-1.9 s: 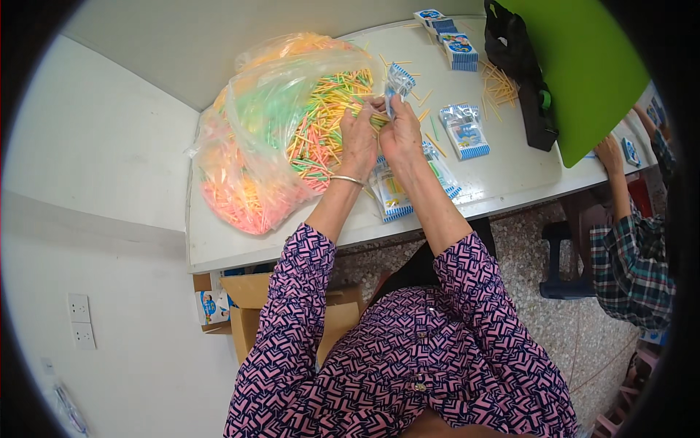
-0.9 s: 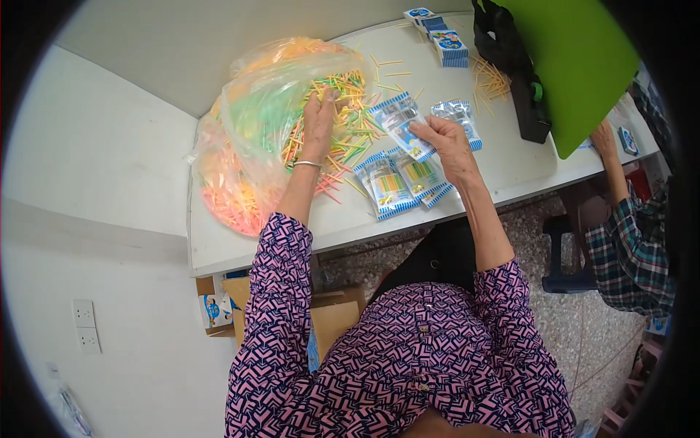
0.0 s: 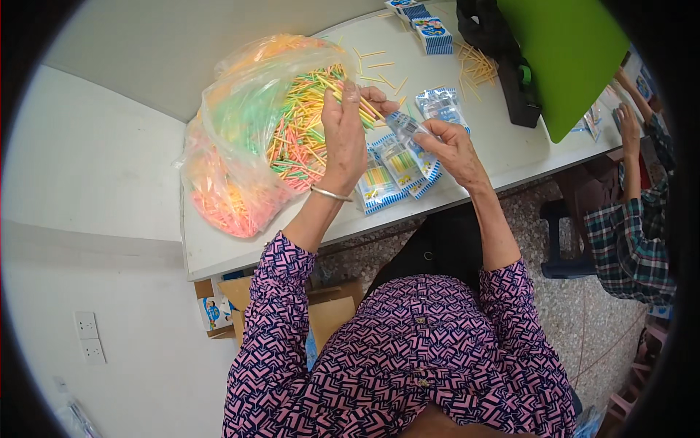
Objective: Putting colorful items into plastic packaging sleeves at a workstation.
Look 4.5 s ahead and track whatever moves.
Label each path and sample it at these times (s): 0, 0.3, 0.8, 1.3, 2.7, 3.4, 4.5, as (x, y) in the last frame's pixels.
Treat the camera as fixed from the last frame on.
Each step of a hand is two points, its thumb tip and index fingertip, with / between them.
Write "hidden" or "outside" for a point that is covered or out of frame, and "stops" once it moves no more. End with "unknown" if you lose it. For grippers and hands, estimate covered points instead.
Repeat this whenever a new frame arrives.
blue-striped plastic sleeve: (412, 142) (411, 155) (421, 166) (422, 169) (359, 110) (385, 125) (398, 161)
bunch of colorful sticks: (354, 101) (351, 106) (377, 118) (388, 124) (359, 118) (387, 135) (398, 164)
left hand: (351, 82)/(363, 91) (341, 83)/(355, 92) (376, 92)/(389, 105) (386, 99)/(400, 111) (340, 87)/(345, 83) (385, 107)/(381, 88) (385, 160)/(374, 131)
right hand: (416, 137)/(414, 144) (419, 145)/(418, 155) (424, 153)/(420, 163) (422, 158)/(422, 171) (364, 107)/(360, 107) (387, 128)/(381, 128) (448, 106)/(462, 104)

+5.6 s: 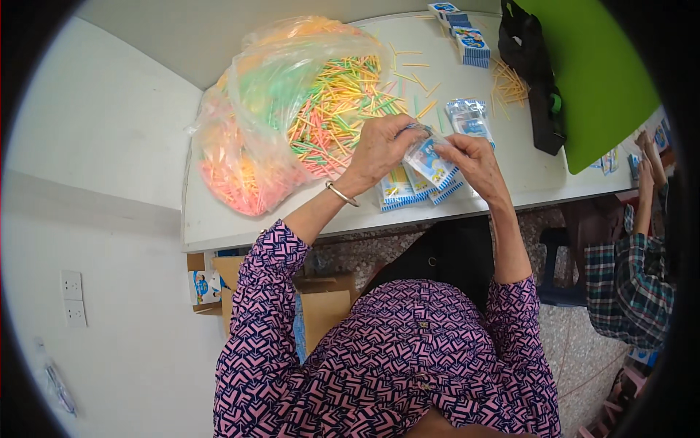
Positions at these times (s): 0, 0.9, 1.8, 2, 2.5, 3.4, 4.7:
blue-striped plastic sleeve: (429, 157) (455, 148) (455, 144) (447, 126) (420, 89) (419, 86) (431, 140)
bunch of colorful sticks: hidden hidden (334, 66) (322, 63) (387, 96) (398, 108) (409, 97)
left hand: (420, 135)/(420, 134) (344, 90)/(348, 82) (336, 67)/(331, 66) (324, 58)/(324, 61) (393, 90)/(395, 90) (403, 95)/(403, 91) (424, 92)/(431, 96)
right hand: (440, 149)/(439, 151) (470, 148)/(467, 158) (466, 150)/(459, 157) (454, 135)/(448, 140) (416, 93)/(406, 92) (423, 92)/(416, 91) (446, 143)/(440, 150)

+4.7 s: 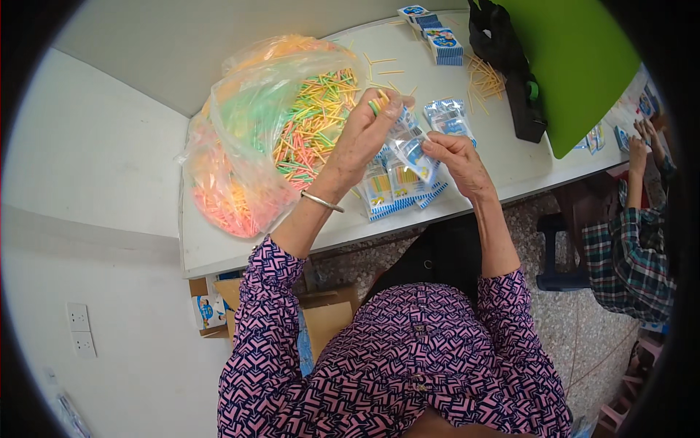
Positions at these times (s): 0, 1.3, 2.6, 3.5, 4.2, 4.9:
blue-striped plastic sleeve: (410, 146) (406, 161) hidden (398, 174) stops
blue-striped plastic sleeve: (448, 120) (448, 120) (428, 156) (461, 142) (451, 145) (446, 145)
bunch of colorful sticks: (382, 107) (406, 168) hidden (398, 173) stops
left hand: (396, 100)/(405, 103) (411, 150)/(411, 124) (416, 145)/(418, 144) (372, 98)/(373, 93) (356, 152)/(364, 129) (359, 128)/(365, 122)
right hand: (426, 146)/(421, 155) (435, 152)/(431, 150) (436, 153)/(439, 158) (468, 140)/(463, 149) (458, 145)/(457, 158) (454, 147)/(459, 160)

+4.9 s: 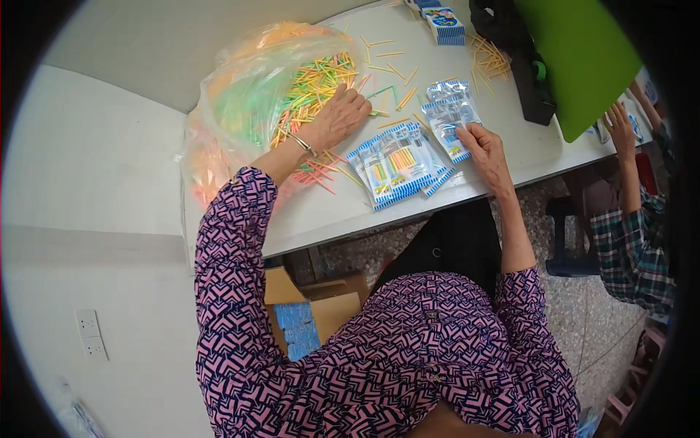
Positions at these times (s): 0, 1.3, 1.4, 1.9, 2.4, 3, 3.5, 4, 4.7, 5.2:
blue-striped plastic sleeve: (451, 129) (372, 82) (369, 81) (358, 80) (376, 107) (397, 121) (400, 124) (401, 129) (404, 136) (386, 119)
bunch of colorful sticks: (361, 105) (347, 108) (348, 108) (350, 107) (305, 85) (319, 77) (336, 82) (351, 88) (360, 110) (378, 110)
left hand: (359, 115)/(364, 108) (339, 86)/(344, 90) (340, 87)/(341, 89) (343, 96)/(343, 94) (290, 66)/(306, 66) (310, 56)/(324, 58) (328, 58)/(342, 64) (350, 67)/(366, 71) (362, 90)/(385, 93) (346, 81)/(366, 86)
right hand: (459, 132)/(464, 145) (370, 87)/(361, 89) (366, 85)/(359, 88) (359, 89)/(355, 92) (390, 104)/(389, 112) (407, 113)/(412, 125) (411, 124)/(409, 134) (413, 132)/(403, 136) (413, 136)/(405, 139) (399, 117)/(390, 112)

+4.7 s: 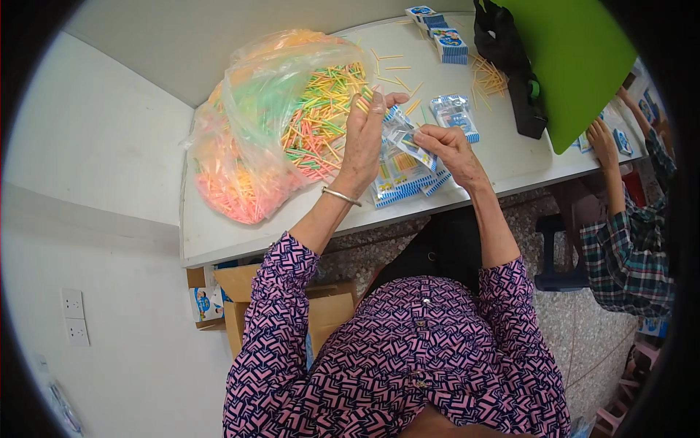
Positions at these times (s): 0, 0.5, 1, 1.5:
blue-striped plastic sleeve: (409, 139) (395, 121) (396, 119) (394, 125)
bunch of colorful sticks: (373, 111) (388, 113) (397, 120) (395, 134)
left hand: (377, 92)/(396, 98) (364, 83)/(379, 91) (372, 72)/(381, 71) (392, 108)/(391, 91)
right hand: (418, 140)/(409, 143) (406, 121)/(398, 117) stops

